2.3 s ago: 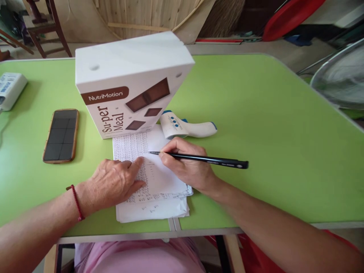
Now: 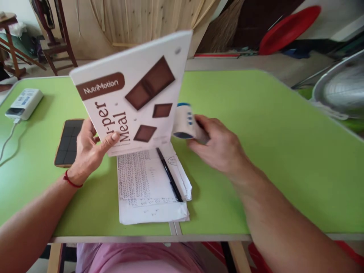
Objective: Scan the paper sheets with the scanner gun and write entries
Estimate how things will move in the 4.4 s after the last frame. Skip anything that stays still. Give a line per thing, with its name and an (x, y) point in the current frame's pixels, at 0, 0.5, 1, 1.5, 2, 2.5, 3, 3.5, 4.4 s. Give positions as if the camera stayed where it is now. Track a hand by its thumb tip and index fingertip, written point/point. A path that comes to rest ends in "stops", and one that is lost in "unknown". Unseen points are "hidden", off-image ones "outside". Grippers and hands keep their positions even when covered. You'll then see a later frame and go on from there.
white NutriMotion Super Meal box: (134, 99) (144, 122) (144, 122) (143, 120) (141, 118) (129, 101) stops
white and blue scanner gun: (188, 124) (181, 149) (173, 149) (175, 150) (201, 124) (171, 136) (186, 138) stops
black pen: (169, 175) (169, 175) (169, 175) (169, 175) (169, 175) (169, 175) (188, 152) (209, 159) (195, 164)
left hand: (122, 135)/(109, 120) (131, 145)/(123, 130) (132, 145)/(126, 135) (132, 145)/(126, 135) (128, 144)/(121, 125) (121, 134)/(108, 120) unknown
right hand: (184, 138)/(187, 123) (166, 171)/(162, 161) (162, 170)/(158, 171) (162, 169)/(159, 166) (189, 142)/(189, 128) (172, 146)/(159, 134) (166, 157)/(164, 158) (165, 160)/(166, 160) (161, 160)/(164, 167)

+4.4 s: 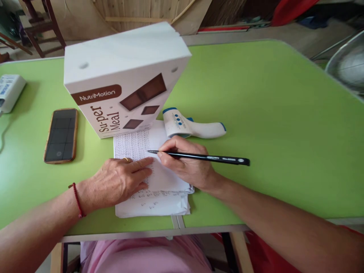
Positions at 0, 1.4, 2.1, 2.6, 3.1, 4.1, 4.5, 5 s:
black pen: (200, 157) (205, 155) (209, 152) (209, 153) (207, 153) (262, 168) (217, 171) (197, 178)
left hand: (148, 181)/(146, 174) (146, 182)/(146, 173) (145, 182)/(145, 173) (144, 182)/(145, 173) (144, 182)/(145, 173) (142, 206)/(142, 175) (145, 196)/(142, 167) (143, 170)/(126, 179)
right hand: (160, 152)/(164, 159) (163, 150)/(167, 158) (166, 148)/(170, 155) (165, 150)/(171, 157) (165, 149)/(168, 156) (185, 143)/(185, 141) (172, 145)/(164, 145) (170, 154)/(162, 153)

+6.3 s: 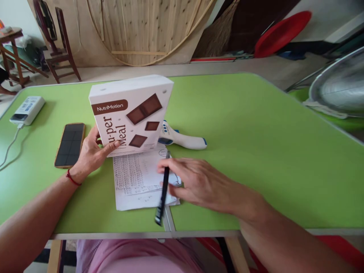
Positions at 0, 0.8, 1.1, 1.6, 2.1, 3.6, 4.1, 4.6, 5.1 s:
white NutriMotion Super Meal box: (131, 116) (128, 117) (129, 117) (135, 119) (134, 119) (133, 116) (121, 109) (124, 107) (124, 107)
white and blue scanner gun: (178, 138) (176, 125) (172, 141) (168, 140) (168, 139) (175, 139) (174, 137) (177, 138) (177, 138)
black pen: (163, 193) (142, 175) (142, 175) (142, 175) (142, 175) (142, 175) (142, 175) (149, 170) (160, 148)
left hand: (121, 142)/(114, 130) (119, 140)/(115, 132) (119, 140)/(116, 128) (122, 142)/(117, 128) (122, 143)/(117, 130) (122, 144)/(115, 129) (113, 136)/(106, 127) (111, 143)/(100, 136) (136, 166)/(138, 157)
right hand: (161, 179)/(157, 170) (173, 139)/(175, 129) (156, 164)/(152, 149) (151, 159)/(149, 151) (152, 158)/(151, 155) (163, 162)/(166, 158) (173, 146)/(166, 133) (166, 162)/(159, 162) (178, 158)/(178, 160)

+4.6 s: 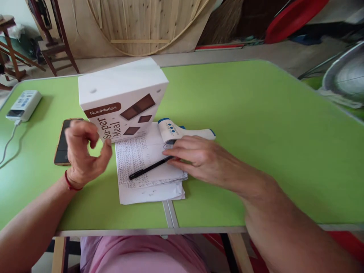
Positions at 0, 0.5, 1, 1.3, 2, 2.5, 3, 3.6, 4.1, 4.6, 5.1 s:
black pen: (151, 167) (163, 144) (187, 146) (185, 151) (182, 153) (183, 153) (183, 153) (184, 152) stops
left hand: (111, 139)/(99, 132) (138, 162)/(140, 153) (141, 173)/(145, 170) stops
right hand: (168, 158)/(162, 158) (182, 154)/(182, 155) (160, 150)/(164, 149) (158, 150)/(166, 155) (157, 151)/(163, 156) (159, 150)/(164, 155) (159, 150)/(165, 156) (160, 149)/(165, 155) stops

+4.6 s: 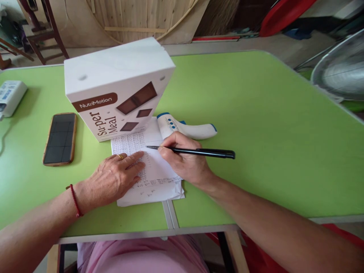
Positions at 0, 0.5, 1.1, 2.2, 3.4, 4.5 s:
white NutriMotion Super Meal box: (118, 92) (118, 92) (118, 92) (116, 94) (141, 122) (142, 121)
white and blue scanner gun: (182, 128) (182, 128) (182, 128) (182, 128) (201, 155) (181, 152)
black pen: (192, 151) (192, 150) (192, 150) (174, 167) hidden hidden
left hand: (139, 174)/(140, 167) (139, 174)/(141, 167) (139, 174)/(141, 167) (115, 135)/(99, 115) (124, 153)/(110, 125) (130, 154)/(125, 142)
right hand: (160, 147)/(167, 153) (160, 146)/(166, 151) (160, 147)/(166, 152) (176, 147)/(158, 145) (196, 186)/(177, 179) (168, 184)/(157, 171)

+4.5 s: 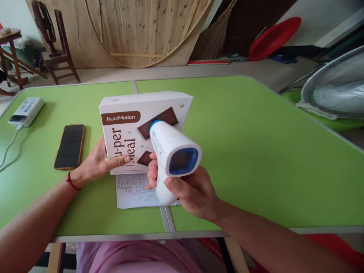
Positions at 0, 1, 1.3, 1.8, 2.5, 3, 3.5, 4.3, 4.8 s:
white NutriMotion Super Meal box: (142, 132) (142, 132) (141, 124) (121, 112) stops
white and blue scanner gun: (169, 155) (169, 155) (173, 152) (173, 134) (177, 136) stops
black pen: hidden hidden hidden (167, 172) (167, 172) (175, 170) (199, 156) (183, 164) (184, 165)
left hand: (132, 159)/(128, 150) (128, 161)/(121, 135) (125, 155)/(115, 130) (114, 139)/(106, 125) (115, 148)/(107, 135) (137, 173)/(141, 169) (136, 180)/(146, 176) (136, 179)/(143, 177) (137, 178)/(142, 176)
right hand: (162, 181)/(154, 173) (162, 181)/(158, 176) (164, 177)/(163, 174) (176, 142)/(169, 128) (165, 153)/(166, 154) (169, 154)/(159, 148) (163, 151)/(154, 155) (152, 158)/(154, 162) (152, 159)/(154, 163)

